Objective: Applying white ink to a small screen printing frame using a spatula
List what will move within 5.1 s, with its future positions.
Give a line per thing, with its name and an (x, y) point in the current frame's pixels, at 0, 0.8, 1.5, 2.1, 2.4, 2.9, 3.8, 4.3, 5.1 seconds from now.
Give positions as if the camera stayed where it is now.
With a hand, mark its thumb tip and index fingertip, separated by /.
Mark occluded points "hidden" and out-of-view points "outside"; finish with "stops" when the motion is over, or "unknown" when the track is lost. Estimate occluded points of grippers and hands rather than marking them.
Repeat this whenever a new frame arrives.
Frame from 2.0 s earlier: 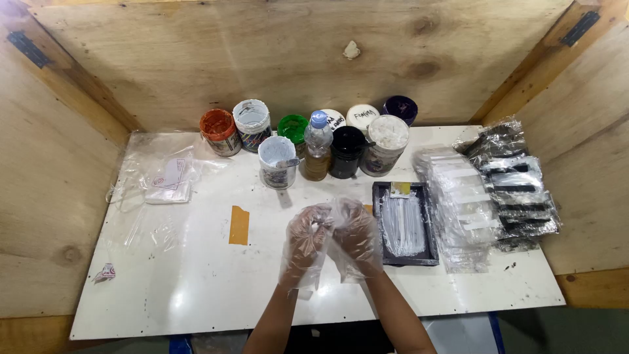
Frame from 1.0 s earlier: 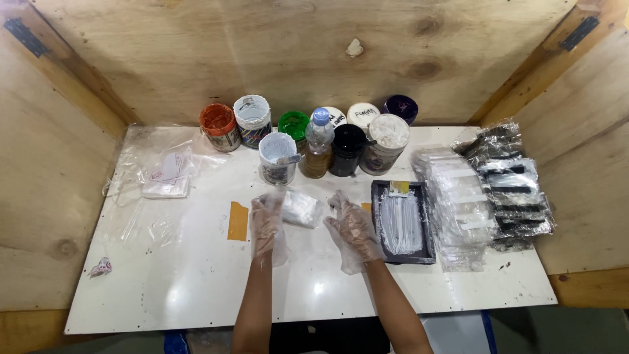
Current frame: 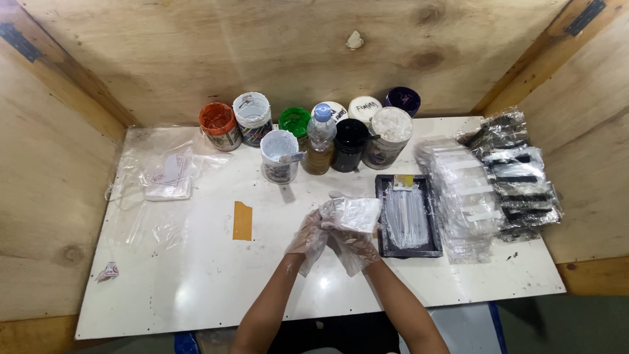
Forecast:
stack of clear plastic bags: (352, 214) (364, 209) (329, 213) (329, 220) (331, 224) (331, 223) (323, 219) (322, 219) (350, 210)
clear plastic wrapper: (348, 214) (358, 211) (329, 210) (329, 215) (332, 217) (332, 217) (325, 213) (324, 213) (349, 210)
left hand: (333, 220)/(332, 208) (339, 226)/(343, 213) (339, 221)/(335, 207) (337, 219)/(336, 202) (328, 221)/(329, 204) (331, 227)/(330, 207) (320, 217)/(313, 199) (321, 215)/(317, 205) (330, 218)/(336, 216)
right hand: (319, 225)/(331, 193) (356, 219)/(343, 208) (324, 227)/(330, 207) (324, 219)/(333, 207) (328, 225)/(336, 208) (338, 224)/(340, 222) (334, 221)/(341, 207) (335, 218)/(335, 209) (372, 201)/(361, 198)

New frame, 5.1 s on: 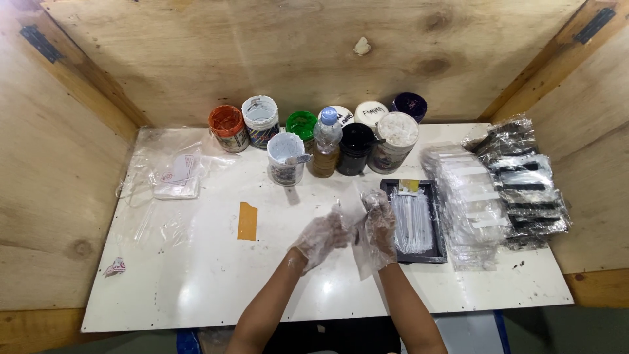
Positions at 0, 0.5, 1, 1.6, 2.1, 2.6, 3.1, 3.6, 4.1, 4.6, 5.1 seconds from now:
stack of clear plastic bags: (352, 211) (321, 202) (327, 202) (349, 210) (356, 221) (344, 219) (337, 222) (337, 217) (327, 212) (325, 208) (313, 202)
clear plastic wrapper: (351, 211) (318, 202) (325, 200) (348, 211) (354, 221) (343, 218) (337, 221) (336, 217) (324, 212) (320, 206) (301, 201)
left hand: (332, 219)/(338, 217) (308, 195)/(308, 197) (314, 202)/(311, 207) (342, 224)/(339, 220) (352, 223)/(350, 226) (329, 224)/(333, 214) (336, 219)/(338, 215) (335, 221)/(338, 216) (317, 214)/(315, 225) (333, 206)/(321, 202) (302, 209)/(302, 200)
right hand: (374, 202)/(363, 199) (370, 196)/(368, 190) (357, 208)/(346, 204) (337, 212)/(352, 188) (371, 211)/(365, 192) (331, 224)/(336, 203) (331, 214)/(333, 198) (337, 213)/(332, 195) (333, 215)/(334, 199) (323, 220)/(332, 196) (328, 213)/(330, 198)

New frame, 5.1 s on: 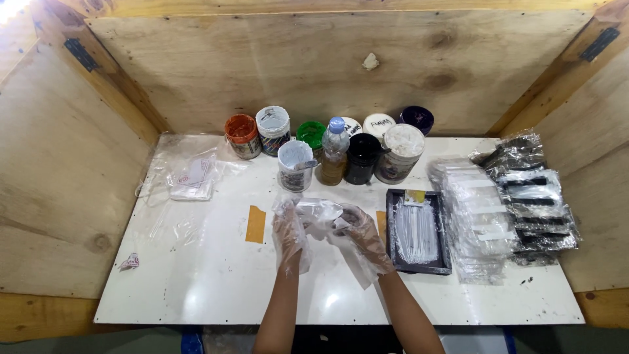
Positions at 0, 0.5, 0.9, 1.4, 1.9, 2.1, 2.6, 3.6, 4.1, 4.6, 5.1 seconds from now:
stack of clear plastic bags: (322, 210) (332, 215) (344, 212) (357, 198) (364, 202) (339, 215) (321, 220) (336, 229) (329, 229) stops
clear plastic wrapper: (311, 209) (311, 214) (281, 219) (159, 219) (193, 220) stops
white paper label with red print: hidden hidden hidden hidden hidden hidden (323, 224) (361, 216) (343, 225) (351, 216) (324, 216)
left hand: (311, 218)/(311, 209) (285, 230)/(293, 214) (249, 229)/(253, 211) (199, 221)/(151, 226) (237, 251)/(256, 248) (321, 219)/(334, 227) (304, 204)/(333, 200) (347, 227)/(340, 221) (352, 241)/(347, 228) (330, 221)/(330, 222) (316, 223)/(313, 222)
right hand: (336, 222)/(339, 208) (345, 213)/(344, 214) (361, 211)/(357, 217) (375, 211)/(373, 212) (377, 211)/(380, 214) (345, 229)/(355, 227) (319, 249)/(330, 230) (362, 209)/(365, 204) (349, 222)/(351, 222) (362, 217)/(367, 225) (339, 225)/(339, 222)

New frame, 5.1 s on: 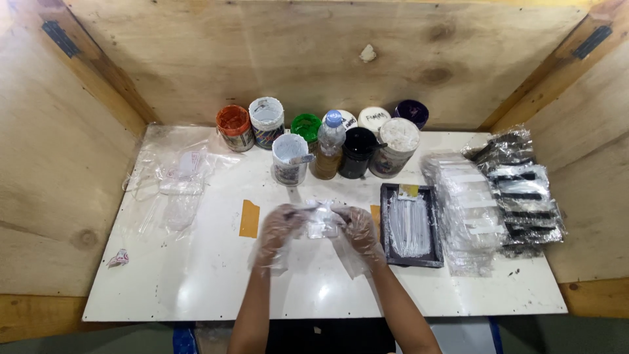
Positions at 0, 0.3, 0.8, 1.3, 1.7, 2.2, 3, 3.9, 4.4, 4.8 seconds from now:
stack of clear plastic bags: (322, 222) (322, 222) (320, 215) (321, 206) (326, 198) (320, 207) (320, 212) (326, 209) (321, 211) (324, 214)
white paper label with red print: (316, 208) (165, 213) (161, 206) (160, 212) stops
left hand: (308, 215)/(305, 214) (180, 203)/(151, 219) (211, 212)/(158, 212) (301, 197)/(275, 175) (308, 196)/(305, 195) (308, 204)/(327, 198) (305, 224)/(301, 203) (287, 212)/(294, 211) (336, 207)/(325, 190) (309, 210)/(308, 204)
right hand: (331, 217)/(331, 214) (322, 219)/(324, 216) (308, 238)/(310, 210) (321, 220)/(325, 212) (334, 207)/(334, 209) (317, 228)/(321, 218) (330, 209)/(332, 214) (354, 215)/(352, 218) (319, 215)/(321, 208) (323, 215)/(329, 202)

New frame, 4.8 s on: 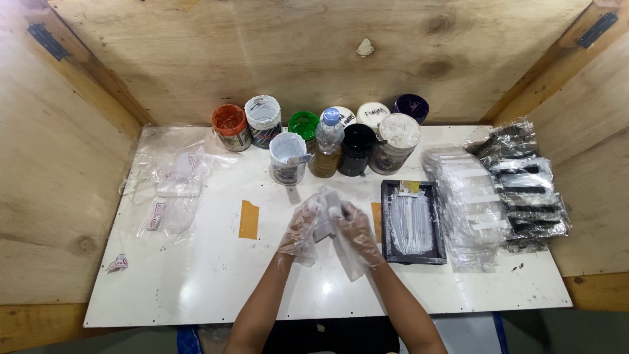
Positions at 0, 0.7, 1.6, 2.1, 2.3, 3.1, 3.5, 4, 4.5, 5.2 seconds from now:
stack of clear plastic bags: (324, 213) (329, 207) (328, 222) (332, 223) (333, 224) (329, 220) (327, 225) (330, 230) (332, 231) (330, 235)
left hand: (309, 208)/(307, 202) (316, 207)/(299, 194) (334, 224)/(324, 202) (327, 214)/(316, 203) (329, 218)/(325, 213) (313, 227)/(320, 210) (306, 214)/(316, 210) (323, 222)/(323, 213) (324, 224)/(325, 213) (327, 213)/(327, 212)
right hand: (323, 214)/(328, 201) (352, 203)/(360, 185) (341, 213)/(345, 202) (339, 219)/(337, 214) (340, 215)/(342, 203) (335, 209)/(335, 206) (340, 216)/(336, 205) (355, 207)/(347, 196) (352, 209)/(346, 204) (345, 214)/(342, 203)

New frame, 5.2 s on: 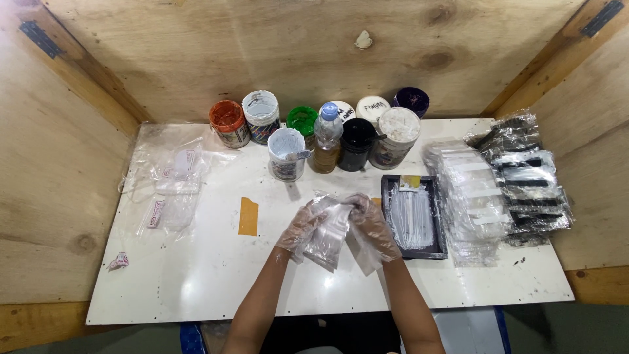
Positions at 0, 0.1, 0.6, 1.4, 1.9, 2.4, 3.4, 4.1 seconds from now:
stack of clear plastic bags: (328, 232) (327, 232) (341, 210) (336, 221) (265, 225) (205, 216) stops
single clear plastic bag: hidden hidden hidden hidden hidden hidden (189, 202) (299, 204)
left hand: (325, 210)/(325, 208) (327, 214)/(324, 205) (335, 219)/(330, 204) (315, 235)/(320, 227) (240, 236)/(233, 225) (176, 236)/(175, 232) (192, 210)/(188, 215) (322, 219)/(315, 218)
right hand: (343, 211)/(340, 200) (336, 211)/(337, 200) (360, 202)/(360, 196) (379, 198)/(371, 189) (382, 190)/(375, 182) (372, 189)/(369, 182) (352, 195)/(355, 192) (318, 227)/(322, 217)

